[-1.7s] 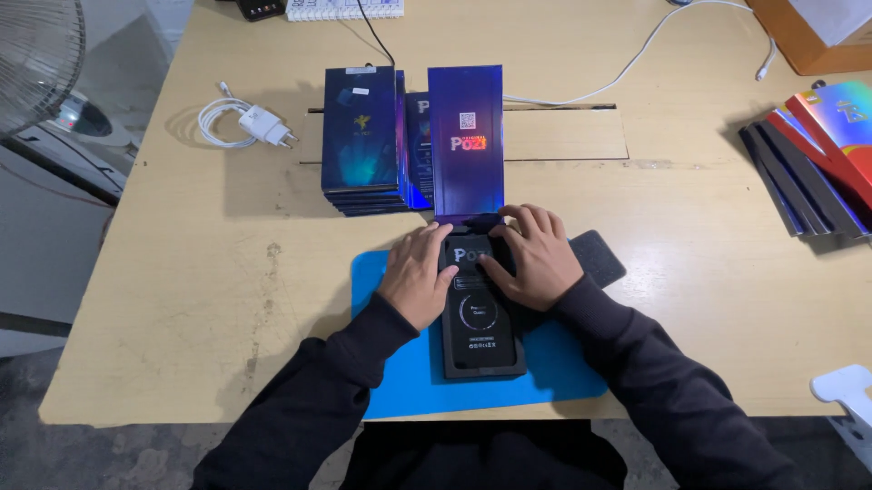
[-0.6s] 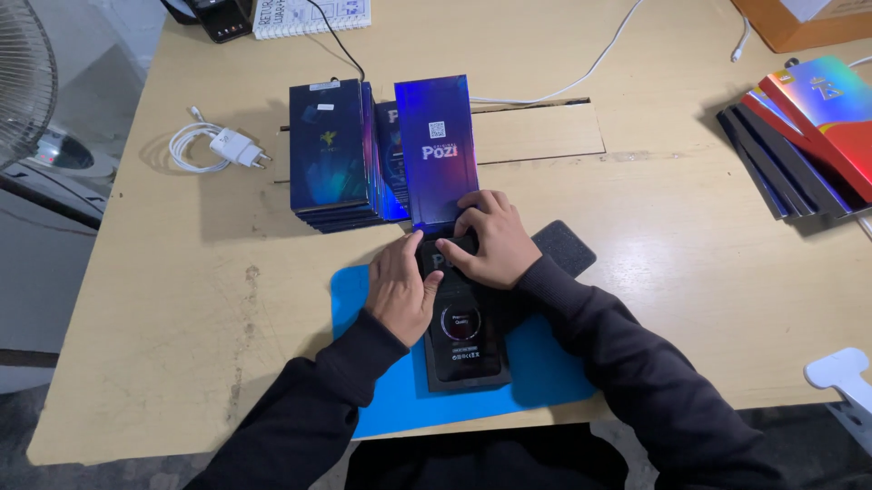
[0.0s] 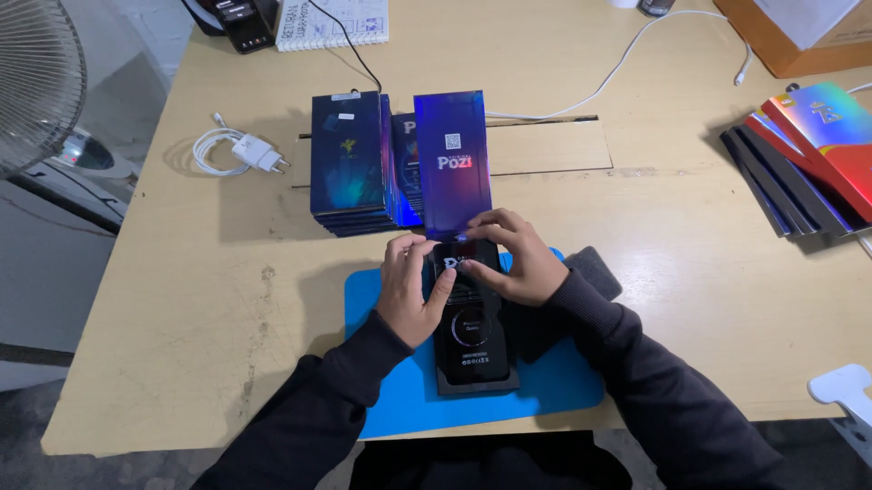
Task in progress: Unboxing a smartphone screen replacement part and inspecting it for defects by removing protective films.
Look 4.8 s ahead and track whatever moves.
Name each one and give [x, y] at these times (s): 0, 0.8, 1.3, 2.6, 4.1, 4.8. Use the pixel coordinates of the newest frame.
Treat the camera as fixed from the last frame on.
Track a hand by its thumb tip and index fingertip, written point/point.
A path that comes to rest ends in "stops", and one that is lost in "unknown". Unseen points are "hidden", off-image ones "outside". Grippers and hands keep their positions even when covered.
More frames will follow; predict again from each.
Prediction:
smartphone replacement screen: [470, 312] [509, 217] [455, 225] [449, 209] [487, 272] [458, 217]
clear printed protective film: [470, 312] [509, 217] [455, 225] [472, 259] [492, 267] [485, 249]
left hand: [452, 270]/[437, 246] [415, 269]/[454, 262] [412, 253]/[411, 226] [418, 271]/[410, 235] [440, 268]/[468, 278] [439, 293]/[441, 261]
right hand: [467, 263]/[460, 235] [568, 187]/[576, 177] [524, 214]/[534, 207] [554, 226]/[558, 230] [571, 217]/[568, 223] [566, 215]/[565, 219]

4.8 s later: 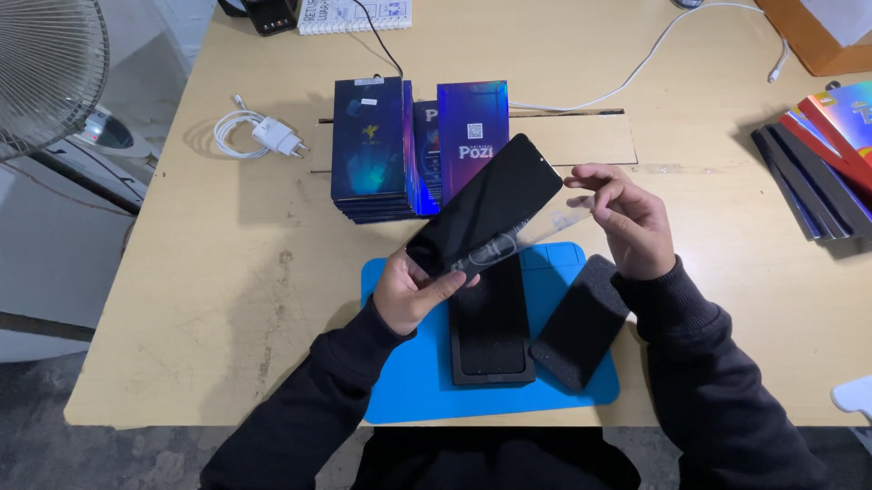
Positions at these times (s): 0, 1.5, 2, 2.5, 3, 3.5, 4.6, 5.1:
smartphone replacement screen: [484, 207] [500, 255] [496, 245] [484, 218] [469, 200] [482, 213] [533, 260] [502, 253]
clear printed protective film: [510, 241] [503, 254] [500, 246] [480, 243] [461, 239] [482, 225] [533, 264] hidden
left hand: [462, 284]/[465, 252] [466, 255]/[473, 275] [448, 235]/[459, 271] [436, 227]/[446, 269] [423, 226]/[443, 254] [445, 233]/[459, 258] [468, 272]/[494, 271] [480, 293]/[487, 254]
right hand: [595, 209]/[594, 214] [581, 204]/[579, 211] [589, 206]/[586, 213] [590, 196]/[596, 190] [557, 285]/[545, 275] [518, 268]/[490, 222] [582, 233]/[590, 236] [534, 247]/[553, 182]

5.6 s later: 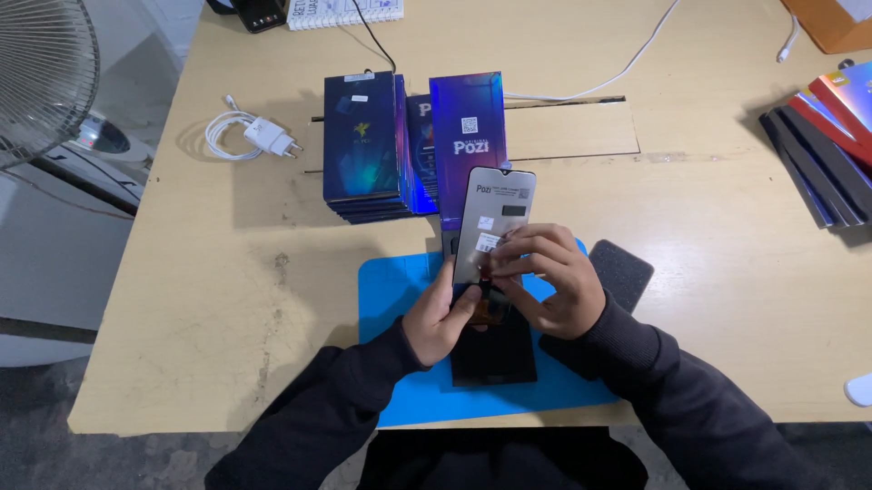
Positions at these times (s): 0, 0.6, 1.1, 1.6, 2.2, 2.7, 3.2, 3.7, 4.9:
smartphone replacement screen: [492, 242] [484, 245] [466, 234] [474, 233] [493, 209] [495, 210] [499, 210] [559, 168] [541, 170]
left hand: [473, 297]/[479, 259] [467, 285]/[472, 244] [449, 264]/[455, 231] [501, 323]/[471, 237] [497, 303]/[501, 316] [486, 298]/[501, 313] [507, 298]/[491, 307] [491, 294]/[498, 275] [508, 363]/[518, 343]
right hand: [491, 280]/[489, 273] [502, 278]/[500, 280] [514, 305]/[514, 305] [485, 299]/[479, 276] [498, 273]/[494, 265] [497, 263]/[494, 254] [484, 278]/[492, 267] [525, 233]/[532, 227] [529, 221]/[529, 220]

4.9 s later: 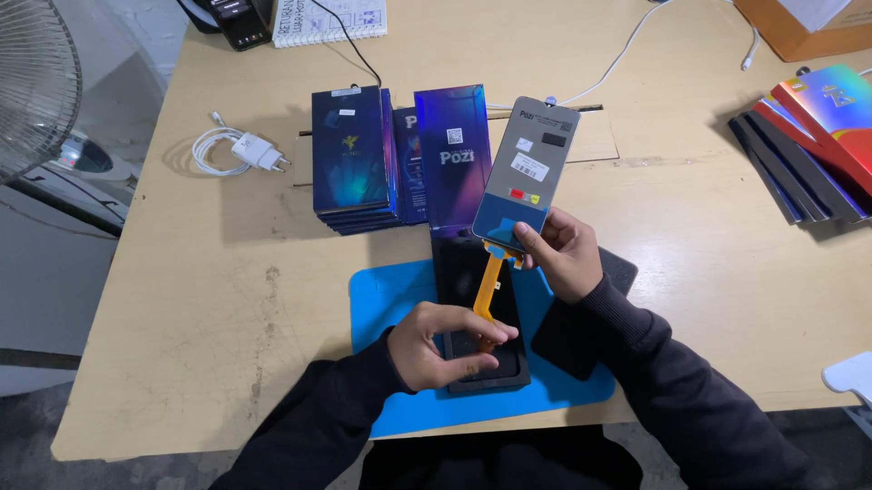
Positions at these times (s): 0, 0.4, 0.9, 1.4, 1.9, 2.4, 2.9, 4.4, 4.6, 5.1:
smartphone replacement screen: [526, 174] [503, 189] [474, 212] [473, 214] [470, 227] [471, 223] [472, 223] [469, 250] [462, 249] [443, 241]
left hand: [501, 362]/[510, 342] [496, 358]/[499, 324] [484, 330]/[482, 298] [486, 325]/[484, 296] [480, 304]/[490, 292] [468, 303]/[491, 303] [459, 299]/[444, 241] [471, 291]/[458, 249] [449, 288]/[444, 257] [430, 279]/[429, 236]
right hand: [517, 224]/[516, 223] [502, 234]/[496, 231] [487, 256]/[478, 255] [489, 254]/[479, 258] [502, 257]/[491, 286] [501, 263]/[490, 296] [501, 267]/[488, 292] [475, 302]/[479, 292] [484, 292]/[480, 273] [468, 331]/[462, 253]

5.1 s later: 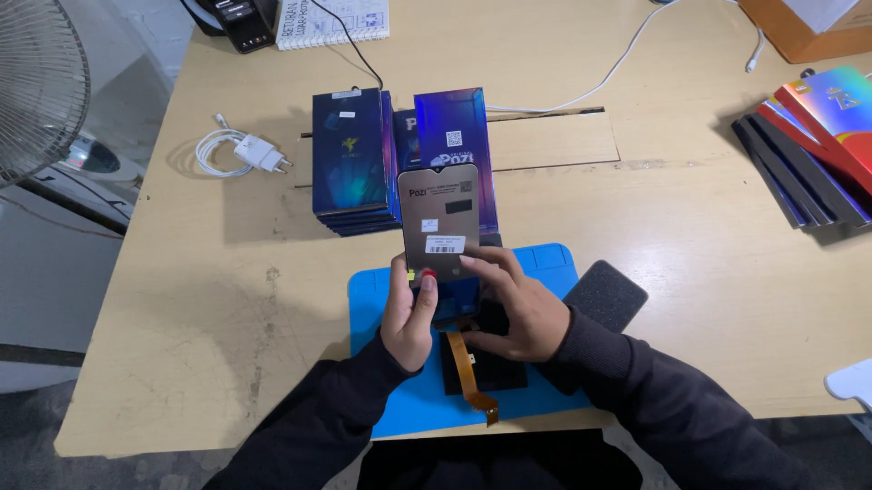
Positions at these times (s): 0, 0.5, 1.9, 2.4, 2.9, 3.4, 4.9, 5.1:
smartphone replacement screen: [441, 242] [450, 243] [455, 252] [446, 257] stops
left hand: [428, 280]/[428, 237] [432, 287]/[432, 235] [451, 284]/[443, 274] [459, 293]/[440, 276] [452, 300]/[441, 283] [450, 301]/[444, 280] stops
right hand: [466, 332]/[460, 255] [469, 311]/[476, 268] [460, 325]/[454, 264] [457, 327]/[448, 269] [457, 328]/[445, 271] stops

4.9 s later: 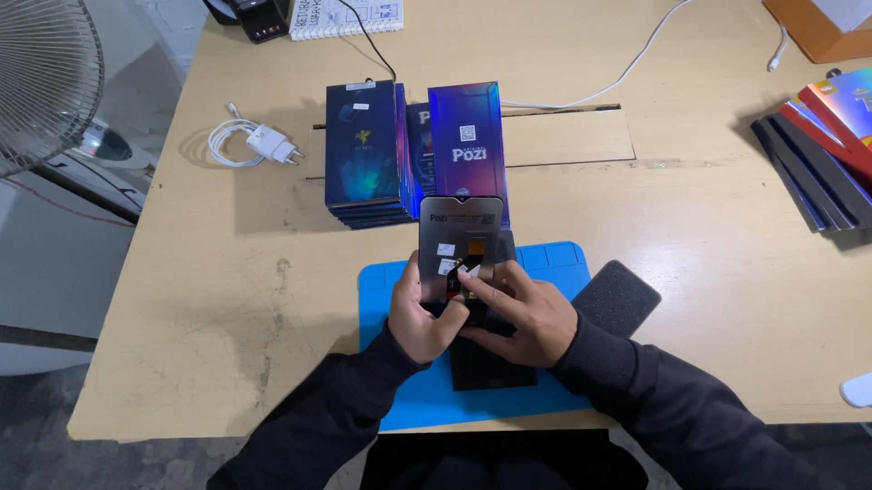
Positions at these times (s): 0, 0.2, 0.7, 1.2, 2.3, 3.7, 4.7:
smartphone replacement screen: [459, 256] [461, 256] [461, 257] [462, 253] [555, 225] [485, 310] [486, 310]
clear printed protective film: hidden hidden hidden hidden [555, 225] [485, 310] [486, 310]
left hand: [460, 292]/[458, 265] [461, 294]/[458, 268] [462, 294]/[459, 268] [463, 289]/[459, 256] [490, 291]/[472, 242] [473, 295]/[461, 255] [488, 306]/[479, 269]
right hand: [467, 326]/[456, 269] [468, 326]/[457, 269] [469, 327]/[458, 272] [472, 328]/[463, 268] [576, 196]/[580, 182] [489, 283]/[488, 229] [600, 299]/[599, 252]

